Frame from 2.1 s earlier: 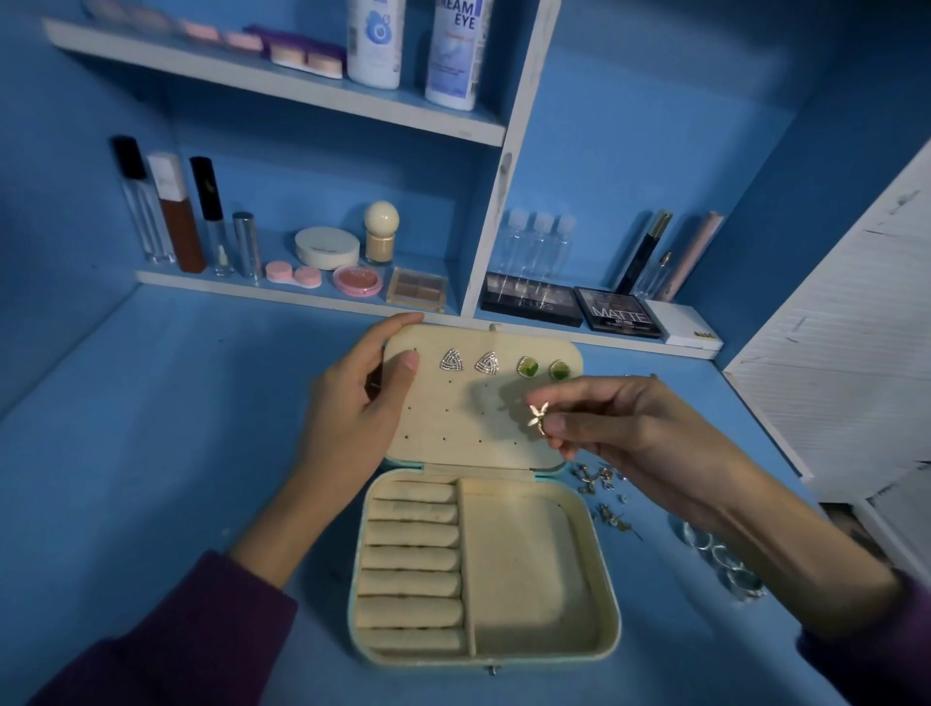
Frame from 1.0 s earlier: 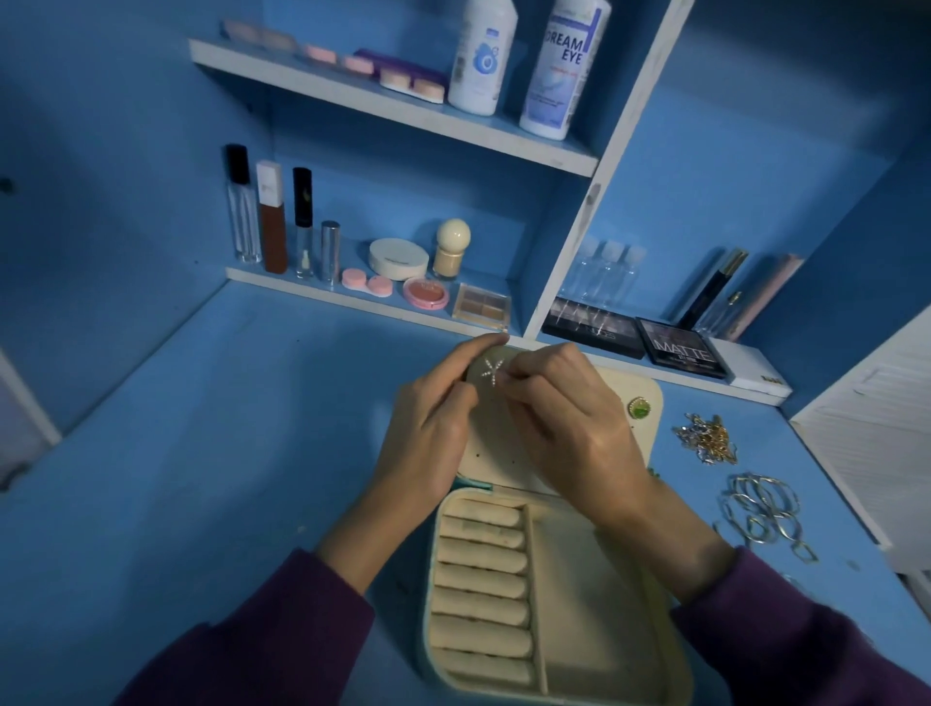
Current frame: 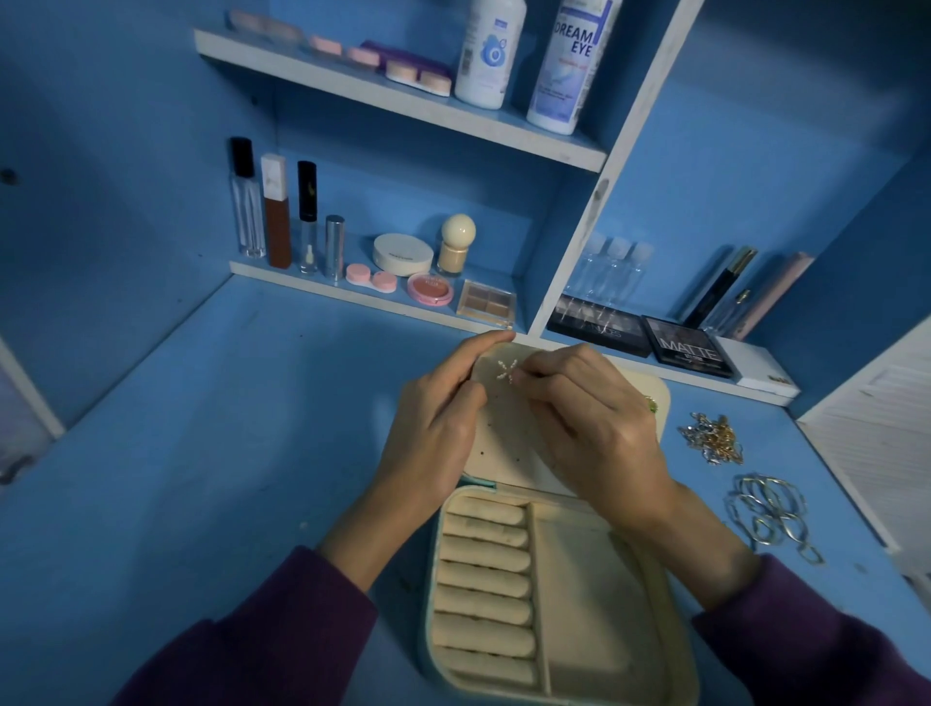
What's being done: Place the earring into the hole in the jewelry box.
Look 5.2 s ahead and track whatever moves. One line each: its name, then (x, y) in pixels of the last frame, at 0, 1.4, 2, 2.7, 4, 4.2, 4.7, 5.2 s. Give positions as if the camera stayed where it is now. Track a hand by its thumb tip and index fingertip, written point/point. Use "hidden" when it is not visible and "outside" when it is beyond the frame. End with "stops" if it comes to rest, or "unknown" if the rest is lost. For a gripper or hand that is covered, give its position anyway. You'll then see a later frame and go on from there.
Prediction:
cream perforated earring panel of the jewelry box: (516, 432) (516, 435) (528, 429) (565, 424) stops
left hand: (480, 382)/(521, 329) (484, 384)/(532, 330) (499, 364)/(523, 334) (506, 365)/(524, 336) (503, 365)/(513, 335) (504, 364)/(515, 332) (502, 369)/(517, 333) (495, 368)/(514, 334)
right hand: (533, 370)/(524, 382) (529, 383)/(518, 387) (560, 379)/(529, 361) (676, 412)/(663, 406) (658, 445)/(637, 449) (655, 445)/(635, 448) (663, 444)/(639, 449) (652, 445)/(636, 447)

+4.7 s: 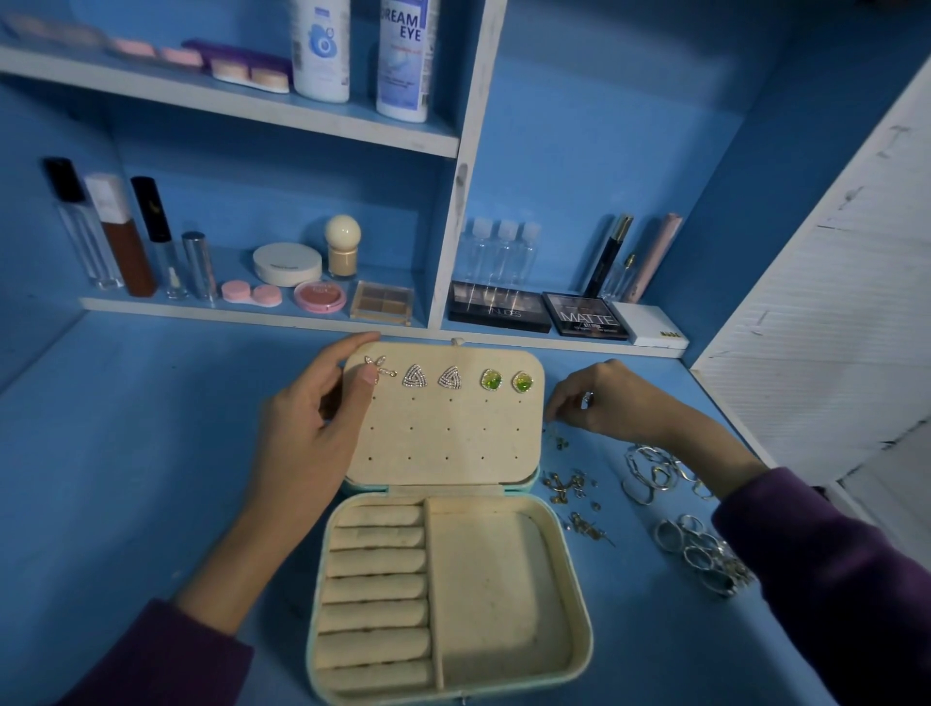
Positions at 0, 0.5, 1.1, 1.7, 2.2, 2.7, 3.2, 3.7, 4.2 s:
gold flower earring: (377, 364) (377, 364) (377, 364) (377, 364) (377, 364) (377, 364) (377, 364) (380, 399) (375, 488)
cream perforated earring panel of the jewelry box: (445, 415) (445, 415) (446, 415) (446, 415) (446, 416) (446, 416) (444, 414) (454, 431) (451, 488)
tiny earring back: hidden hidden hidden hidden hidden hidden hidden (526, 368) (413, 459)
left hand: (369, 371)/(380, 332) (368, 370)/(381, 333) (368, 371)/(382, 334) (369, 370)/(380, 334) (370, 371)/(383, 335) (370, 370)/(382, 333) (382, 364)/(385, 331) (372, 405)/(372, 373) (363, 481)/(358, 462)
right hand: (566, 414)/(543, 423) (556, 416)/(541, 422) (558, 411)/(550, 412) (559, 411)/(554, 413) (561, 414)/(561, 413) (555, 417)/(555, 411) (565, 410)/(562, 414) (527, 357)/(519, 356) (419, 451)/(404, 449)

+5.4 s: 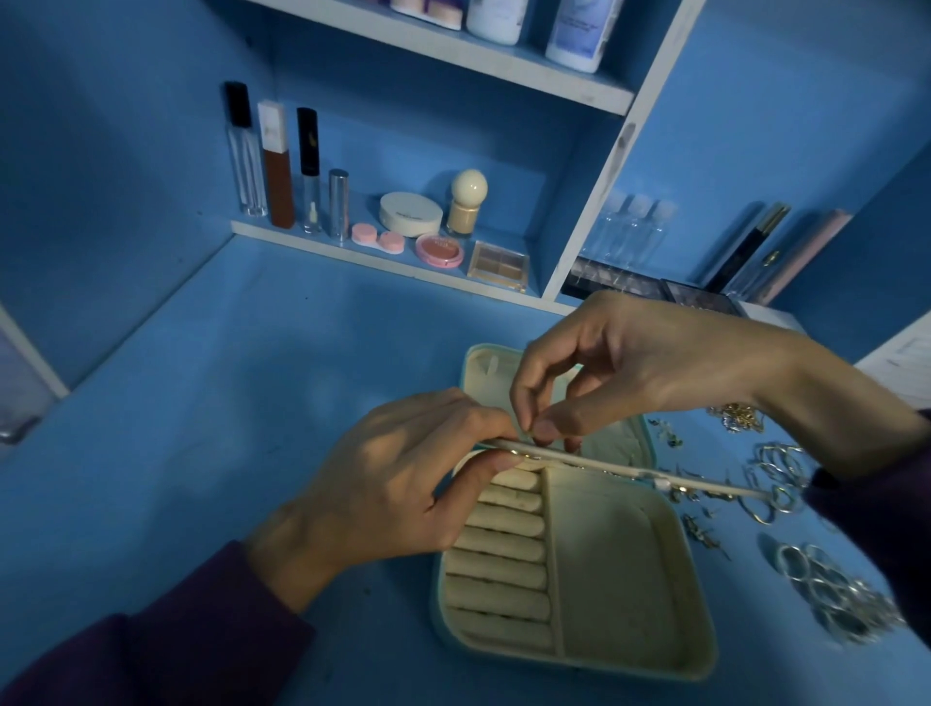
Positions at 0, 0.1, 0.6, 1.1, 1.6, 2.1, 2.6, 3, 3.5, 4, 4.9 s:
gold flower earring: (519, 454) (520, 455) (523, 459) (525, 460) (524, 461) (534, 388) (525, 324) stops
gold flower earring: (670, 483) (670, 483) (670, 483) (670, 483) (670, 483) (670, 483) (670, 483) (670, 483) (670, 483) (670, 483) (673, 399)
cream perforated earring panel of the jewelry box: (611, 470) (610, 471) (613, 473) (613, 474) (613, 474) (613, 430) (579, 386) (570, 386) stops
left hand: (516, 435)/(509, 423) (516, 435)/(509, 423) (516, 439)/(509, 427) (517, 438)/(508, 428) (513, 435)/(498, 422) (525, 382)/(507, 369) (517, 330)/(520, 324) (490, 357)/(509, 317) stops
right hand: (533, 437)/(523, 438) (531, 439)/(522, 441) (544, 440)/(532, 438) (533, 444)/(527, 447) (532, 445)/(526, 457) (631, 271)/(584, 299) (693, 301)/(631, 317) (699, 338)/(649, 345) (704, 468)/(697, 467) (683, 480)/(674, 475) (675, 422)/(657, 387)

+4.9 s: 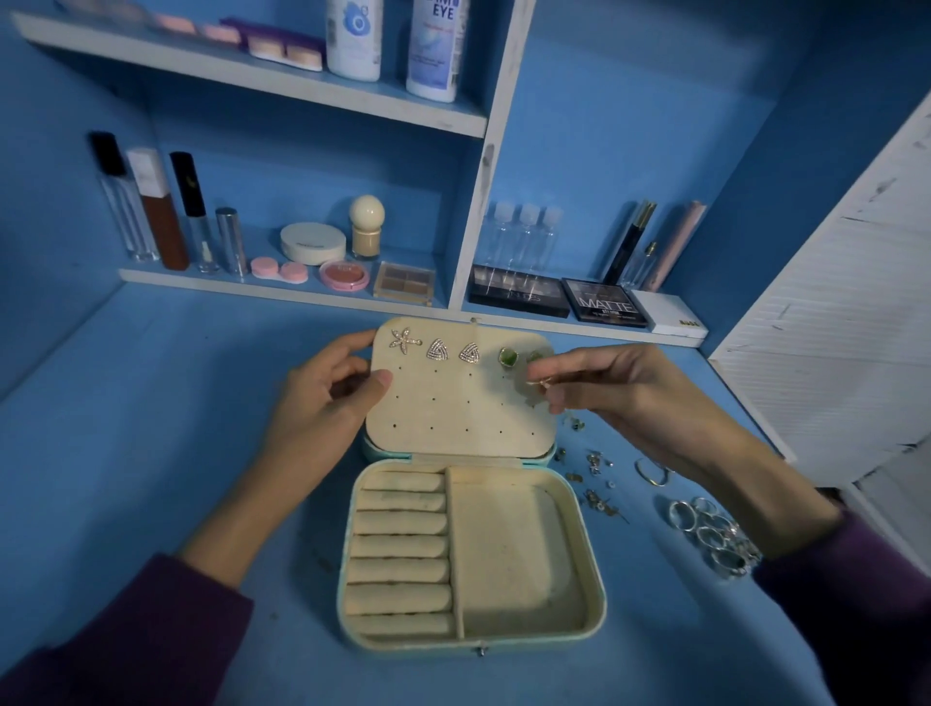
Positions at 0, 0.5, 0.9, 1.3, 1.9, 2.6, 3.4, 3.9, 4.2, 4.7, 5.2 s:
gold flower earring: (541, 384) (402, 377) (394, 375) (399, 372) stops
cream perforated earring panel of the jewelry box: (463, 389) (448, 404) (446, 406) (446, 408) (438, 407) (460, 386) stops
right hand: (547, 405)/(527, 376) (408, 380)/(401, 382) (398, 370)/(393, 376) (406, 369)/(397, 371) (402, 369)/(402, 373) (581, 338)/(568, 348) (587, 405)/(569, 408) (594, 403)/(574, 407) (581, 407)/(570, 404) stops

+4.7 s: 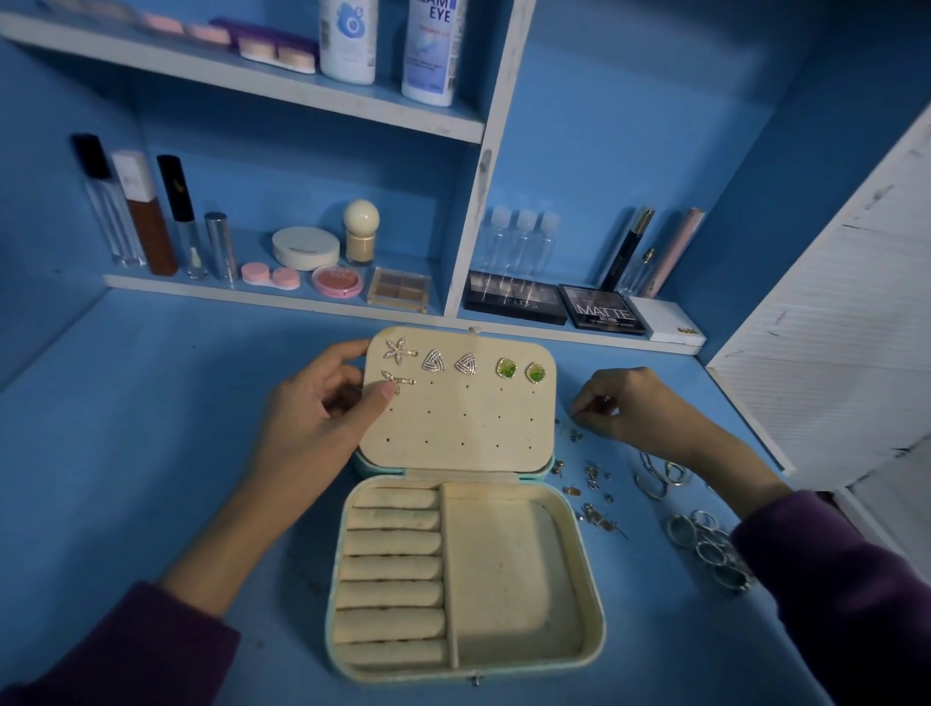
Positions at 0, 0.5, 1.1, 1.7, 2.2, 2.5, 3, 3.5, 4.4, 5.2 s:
right hand: (582, 418)/(574, 421) (580, 418)/(572, 420) (588, 416)/(581, 419) (587, 417)/(579, 416) (599, 410)/(584, 411) (597, 415)/(582, 416) (593, 409)/(581, 410) (581, 416)/(576, 418) stops

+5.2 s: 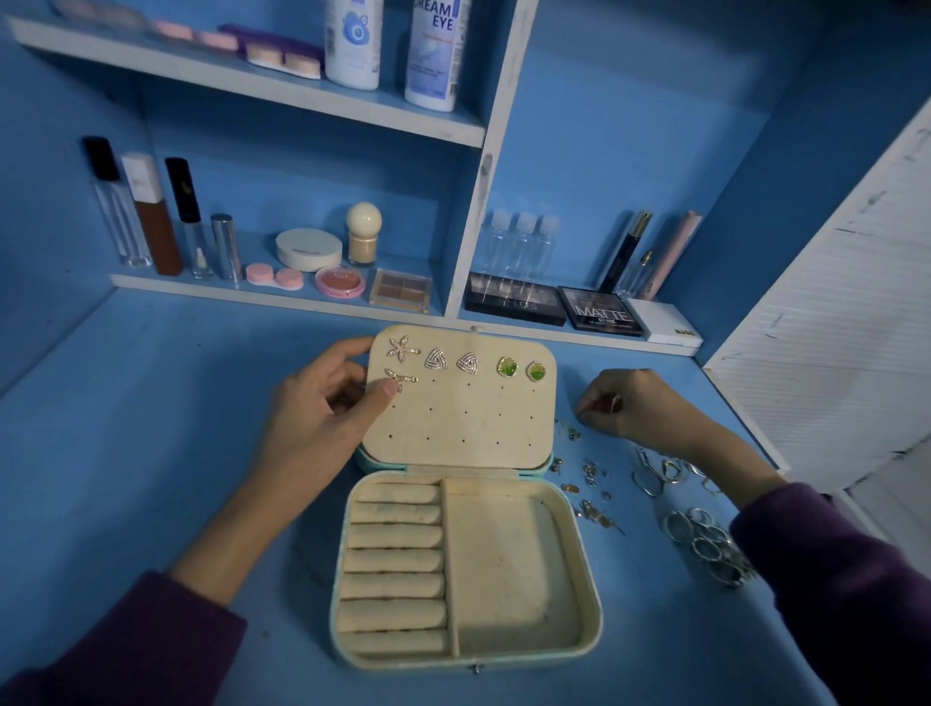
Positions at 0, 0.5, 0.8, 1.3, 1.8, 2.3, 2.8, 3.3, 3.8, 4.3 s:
gold flower earring: (400, 349) (400, 349) (400, 349) (400, 349) (400, 349) (400, 349) (401, 349) (405, 368) (409, 430) hidden
gold flower earring: (397, 377) (397, 377) (397, 377) (397, 377) (397, 377) (397, 377) (398, 380) (401, 395) (394, 432) hidden
cream perforated earring panel of the jewelry box: (460, 397) (459, 399) (459, 398) (459, 398) (459, 399) (459, 398) (462, 399) (475, 407) (481, 440) (478, 480)
tiny earring back: hidden hidden hidden hidden hidden (580, 416) (581, 395) (582, 356) (520, 369) (396, 449)
left hand: (397, 383)/(399, 345) (397, 383)/(398, 343) (397, 383)/(398, 343) (397, 383)/(398, 343) (399, 383)/(400, 344) (397, 383)/(398, 343) (402, 387)/(398, 346) (401, 407)/(405, 361) (391, 436)/(383, 413) (374, 472)/(371, 464)
right hand: (585, 418)/(581, 418) (591, 418)/(586, 420) (601, 418)/(589, 416) (597, 420)/(584, 419) (595, 415)/(586, 413) (589, 419)/(583, 418) (583, 389)/(577, 392) (580, 369)/(594, 340) (532, 389)/(527, 332) (416, 457)/(411, 410)

